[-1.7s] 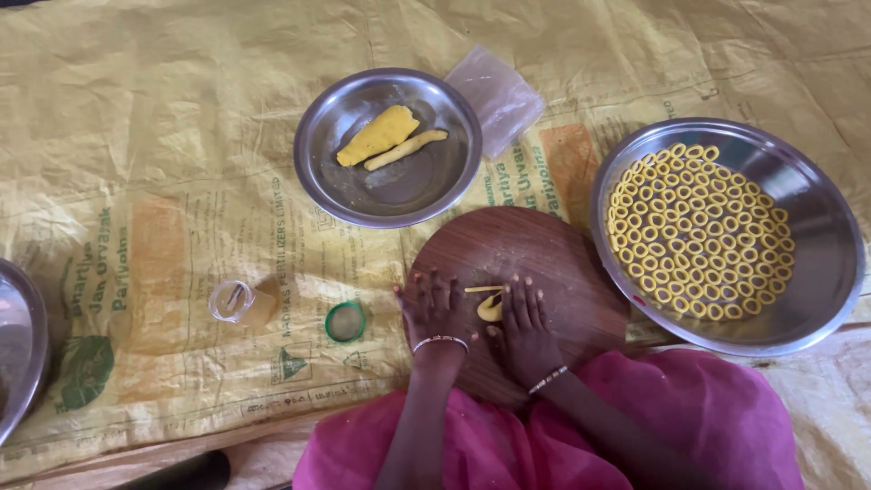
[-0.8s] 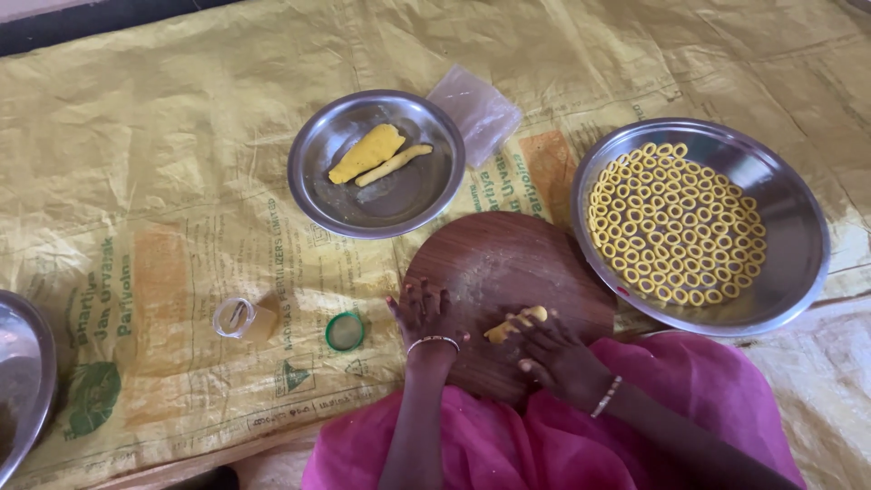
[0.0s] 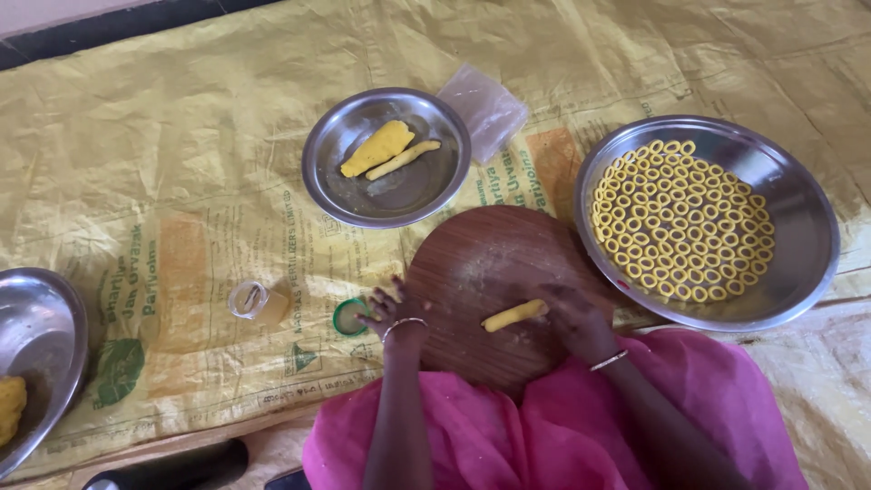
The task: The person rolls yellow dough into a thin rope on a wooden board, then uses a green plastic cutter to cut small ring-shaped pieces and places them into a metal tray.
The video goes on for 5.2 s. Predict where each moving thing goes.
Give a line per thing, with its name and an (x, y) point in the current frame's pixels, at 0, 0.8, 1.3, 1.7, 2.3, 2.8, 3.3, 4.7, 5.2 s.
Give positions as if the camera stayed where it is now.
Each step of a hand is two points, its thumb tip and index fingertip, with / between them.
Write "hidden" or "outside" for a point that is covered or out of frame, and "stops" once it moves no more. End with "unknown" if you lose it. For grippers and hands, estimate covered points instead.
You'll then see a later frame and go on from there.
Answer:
small yellow dough roll: (514, 316) (514, 316) (518, 303) (510, 309) (510, 327) (509, 329) (511, 328) stops
round green plastic lid cutter: (352, 317) (395, 267) (548, 267) (557, 264) (541, 269) (546, 257) (541, 263) (543, 258) (534, 258)
left hand: (424, 303)/(389, 276) (406, 294)/(400, 267) (505, 317)/(511, 288) (501, 331)/(493, 298) (494, 337)/(495, 318) (500, 354)/(496, 322) stops
right hand: (547, 309)/(540, 294) (543, 284)/(537, 268) (553, 274)/(555, 262) (560, 278)/(564, 262) (545, 290)/(539, 268) (556, 273)/(551, 255) (554, 278)/(544, 262) (560, 273)/(545, 252) (546, 270)/(544, 247)

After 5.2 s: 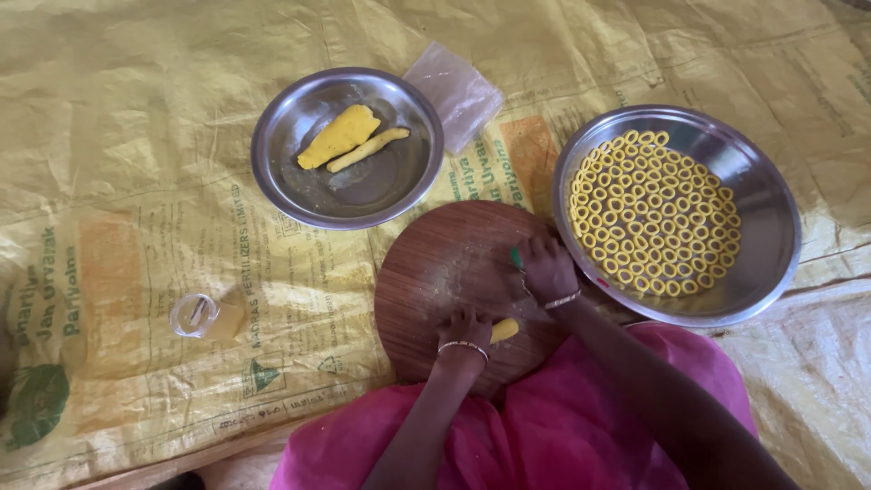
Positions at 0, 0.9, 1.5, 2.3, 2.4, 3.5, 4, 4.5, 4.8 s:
round green plastic lid cutter: (519, 259) (514, 262) (514, 252) (504, 243) (496, 249) (474, 275) (477, 268) (475, 255) (485, 261)
left hand: (482, 351)/(481, 319) (485, 356)/(482, 320) (483, 352)/(482, 319) (485, 353)/(483, 320) (485, 353)/(483, 321) (488, 362)/(483, 321) (492, 366)/(482, 320) stops
right hand: (527, 269)/(526, 245) (524, 270)/(520, 248) (513, 269)/(512, 240) (503, 265)/(500, 242) (504, 266)/(500, 239) (481, 283)/(471, 258) (485, 273)/(473, 252) (491, 263)/(478, 240) (496, 274)/(483, 245)

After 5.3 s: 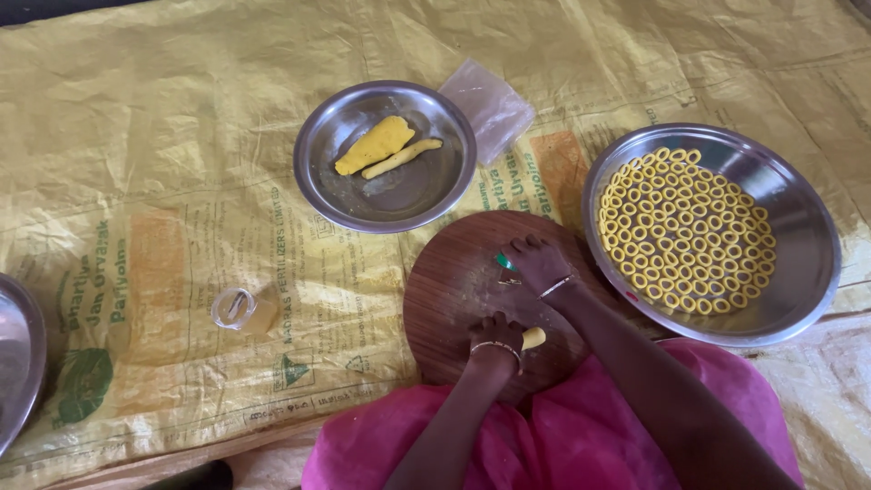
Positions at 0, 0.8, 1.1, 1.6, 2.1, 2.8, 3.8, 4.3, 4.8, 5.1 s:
small yellow dough roll: (528, 339) (526, 339) (526, 336) (515, 344) (526, 335) (513, 271) (510, 288) (513, 297) (526, 305) (507, 304)
round green plastic lid cutter: (505, 263) (487, 262) (492, 282) (567, 287) (580, 315) (564, 327) stops
left hand: (517, 372)/(508, 326) (516, 374)/(509, 327) (515, 371)/(508, 325) (497, 342)/(482, 301) (510, 342)/(513, 325) (487, 291)/(469, 256) (489, 294)/(477, 266) (485, 297)/(474, 270) (480, 291)/(464, 268) (479, 285)/(463, 260)
right hand: (519, 268)/(508, 250) (494, 280)/(488, 251) (490, 297)/(488, 269) (566, 289)/(568, 270) (577, 309)/(568, 296) (535, 292)/(532, 266) (491, 324)/(496, 287) (483, 347)/(487, 303) (492, 315)/(477, 291) (513, 332)/(509, 300)

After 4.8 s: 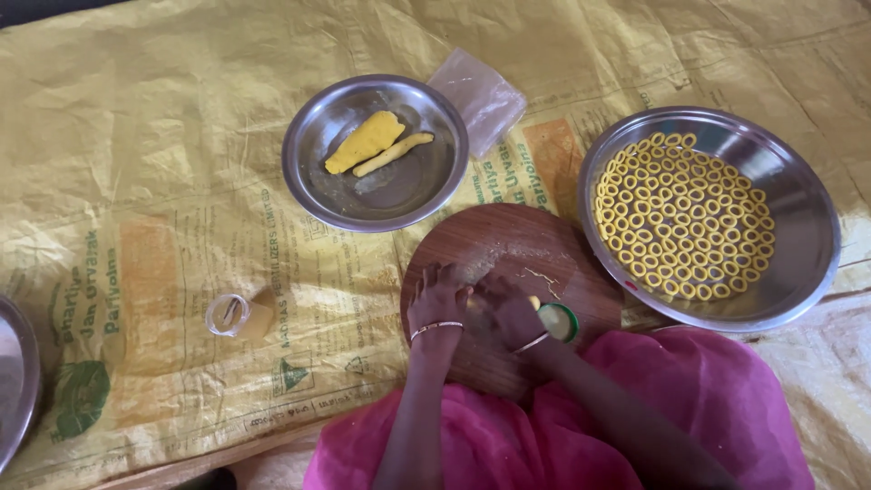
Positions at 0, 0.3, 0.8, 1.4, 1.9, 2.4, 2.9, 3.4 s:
small yellow dough roll: (517, 301) (498, 299) (500, 307) (502, 316) (530, 246) (533, 268) (536, 292) (528, 285)
round green plastic lid cutter: (557, 323) (557, 323) (557, 323) (557, 323) (552, 322) (496, 314) (474, 291) (468, 287)
left hand: (470, 288)/(454, 264) (469, 282)/(452, 257) (466, 289)/(452, 263) (470, 297)/(461, 284) (536, 341)/(542, 325) (478, 333)/(483, 309) (465, 318)/(459, 295) (461, 311)/(452, 291)
right hand: (483, 311)/(468, 287) (505, 328)/(500, 295) (460, 220)/(472, 189) (508, 336)/(502, 300) (541, 260)/(532, 227) (516, 257)/(531, 223) (533, 316)/(539, 276) (510, 300)/(526, 262)

